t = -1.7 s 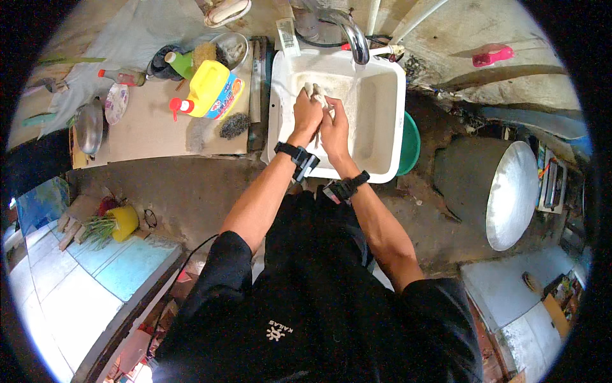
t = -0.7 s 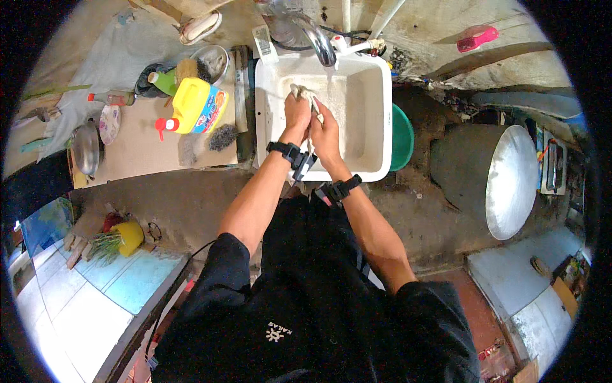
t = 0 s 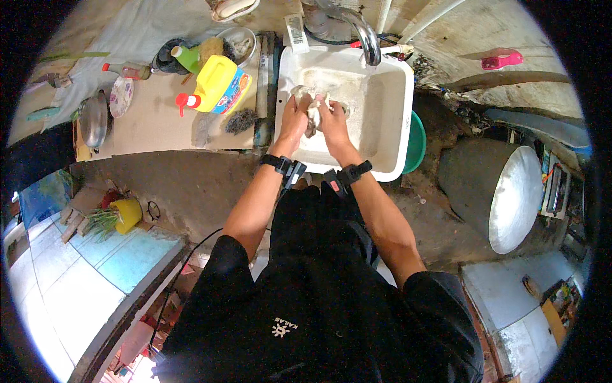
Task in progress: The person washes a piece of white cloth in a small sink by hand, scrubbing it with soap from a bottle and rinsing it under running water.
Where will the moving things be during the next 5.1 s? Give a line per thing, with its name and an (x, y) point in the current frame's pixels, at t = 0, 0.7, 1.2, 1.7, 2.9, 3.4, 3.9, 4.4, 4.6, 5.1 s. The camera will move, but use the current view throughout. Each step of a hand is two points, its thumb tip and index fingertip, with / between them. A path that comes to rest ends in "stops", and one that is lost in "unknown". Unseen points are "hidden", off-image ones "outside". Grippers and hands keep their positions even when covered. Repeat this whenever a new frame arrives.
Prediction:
white cloth: (313, 107) (312, 93) (318, 97) (325, 97) (322, 103) (323, 95) (323, 101) (305, 107) (313, 100) (352, 84)
left hand: (316, 104)/(318, 105) (309, 94)/(318, 96) (311, 89)/(325, 88) (312, 93)/(326, 95) (307, 89)/(322, 97) (315, 91)/(329, 96) (312, 91)/(323, 95) (277, 107)/(276, 94) (286, 105)/(282, 91) (335, 110)/(326, 83)
right hand: (326, 102)/(326, 109) (327, 92)/(337, 95) (322, 105)/(338, 98) (326, 105)/(342, 102) (330, 110)/(342, 107) (334, 106)/(345, 104) (337, 103)/(343, 101) (359, 93)/(333, 88) (358, 92)/(349, 91) (380, 81)/(365, 76)

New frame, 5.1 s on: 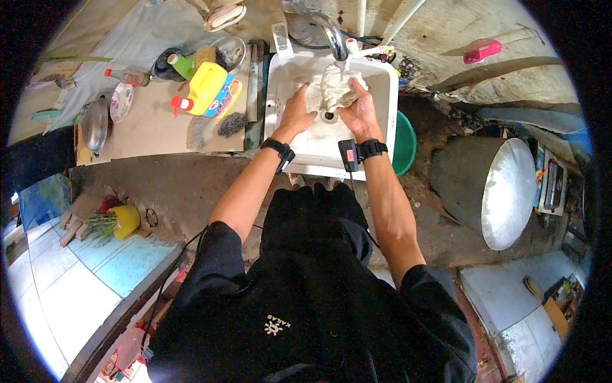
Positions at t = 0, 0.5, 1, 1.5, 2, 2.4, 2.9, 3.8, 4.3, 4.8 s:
white cloth: (334, 89) (347, 85) (332, 81) (328, 85) (337, 88) (352, 88) (351, 95) (314, 87) (345, 75) (341, 84)
left hand: (320, 116)/(310, 89) (335, 96)/(333, 85) (330, 88)/(334, 81) (319, 82)/(324, 78) (330, 91)/(332, 76) (345, 81)/(349, 77) (340, 62)/(348, 61) (317, 90)/(312, 83) (345, 80)/(341, 65) (336, 95)/(331, 83)
right hand: (360, 83)/(346, 79) (369, 94)/(359, 88) (351, 85)/(352, 79) (345, 79)/(349, 81) (348, 105)/(356, 90) (356, 106)/(365, 99) (355, 111)/(364, 107) (338, 79)/(332, 74) (357, 91)/(364, 91) (352, 86)/(352, 74)

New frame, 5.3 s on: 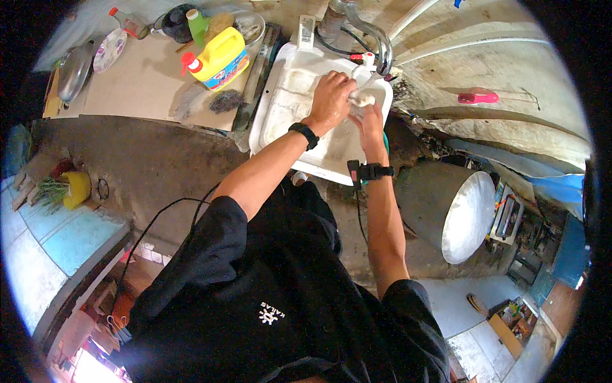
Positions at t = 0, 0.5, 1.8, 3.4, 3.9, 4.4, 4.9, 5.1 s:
white cloth: (359, 100) (341, 92) (355, 95) (356, 112) (338, 123) (332, 106) (347, 76) (351, 72)
left hand: (351, 101)/(355, 92) (341, 112)/(334, 98) (347, 96)/(356, 88) (350, 108)/(367, 92) (332, 124)/(332, 122) (324, 121)/(331, 101) (348, 96)/(347, 82) (349, 90)/(345, 77)
right hand: (370, 105)/(367, 97) (361, 93)/(362, 84) (345, 114)/(358, 93) (354, 123)/(348, 127) (348, 131)/(351, 127) (333, 122)/(345, 108) (343, 84)/(353, 77) (348, 80)/(360, 72)

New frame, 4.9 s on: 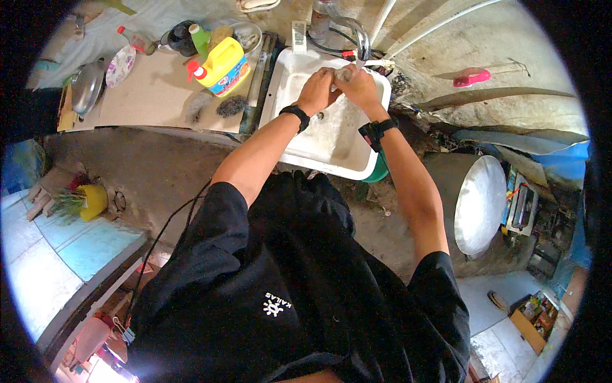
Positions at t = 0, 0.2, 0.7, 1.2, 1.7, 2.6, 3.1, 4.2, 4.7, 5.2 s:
white cloth: (342, 76) (345, 71) (338, 78) (340, 81) (340, 93) (347, 82) (336, 73) (342, 74) (350, 77) (339, 87)
left hand: (345, 95)/(343, 82) (346, 89)/(341, 77) (346, 96)/(345, 80) (302, 99)/(308, 88) (255, 130)/(261, 119) (355, 83)/(352, 82) (331, 84)/(328, 72) (329, 95)/(339, 79) (322, 103)/(332, 77) (329, 87)/(337, 81)
right hand: (339, 84)/(348, 76) (342, 78)/(353, 70) (343, 87)/(346, 72) (342, 92)/(350, 80) (337, 105)/(348, 93) (333, 101)/(362, 86) (330, 86)/(340, 80) (335, 79)/(329, 76) (358, 89)/(347, 86) (346, 100)/(346, 96)

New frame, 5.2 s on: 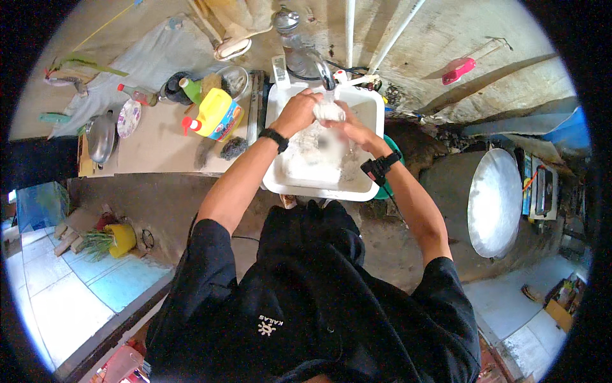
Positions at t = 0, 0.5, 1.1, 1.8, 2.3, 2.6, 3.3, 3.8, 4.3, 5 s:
white cloth: (328, 112) (337, 112) (329, 141) (319, 92) (329, 102) (339, 109) (340, 101) (329, 94) (312, 93) (314, 101)
left hand: (319, 114)/(326, 106) (329, 124)/(332, 95) (322, 158)/(321, 153) (326, 98)/(317, 94) (327, 100)/(323, 100) (340, 100)/(336, 99) (353, 97)/(338, 93) (336, 95)/(327, 99) (314, 99)/(308, 92) (299, 94)/(297, 95)
right hand: (335, 124)/(337, 120) (346, 111)/(339, 114) (344, 145)/(345, 137) (320, 115)/(337, 105) (328, 122)/(333, 115) (341, 126)/(337, 124) (332, 113)/(342, 100) (323, 106)/(329, 101) (320, 93)/(317, 87) (331, 110)/(332, 100)

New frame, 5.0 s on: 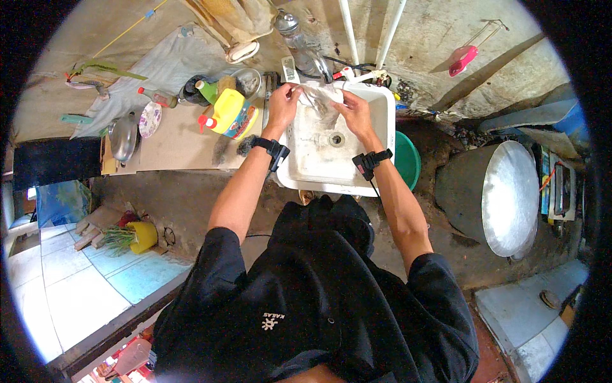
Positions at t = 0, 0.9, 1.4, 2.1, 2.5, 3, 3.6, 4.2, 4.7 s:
white cloth: (320, 100) (331, 98) (342, 112) (335, 103) (332, 102) (340, 101) (328, 94) (343, 117) (340, 147)
left hand: (306, 94)/(304, 95) (329, 107)/(323, 104) (334, 99)/(328, 98) (338, 116)/(335, 101) (341, 118)/(331, 103) (340, 111)/(339, 96) (316, 100)/(318, 88) (335, 120)/(358, 106) (339, 149)/(342, 145)
right hand: (337, 107)/(338, 98) (340, 102)/(346, 99) (359, 105)/(357, 103) (337, 116)/(339, 95) (345, 109)/(348, 96) (343, 122)/(354, 103) (320, 112)/(332, 101) (339, 138)/(345, 141) (338, 163)/(350, 155)

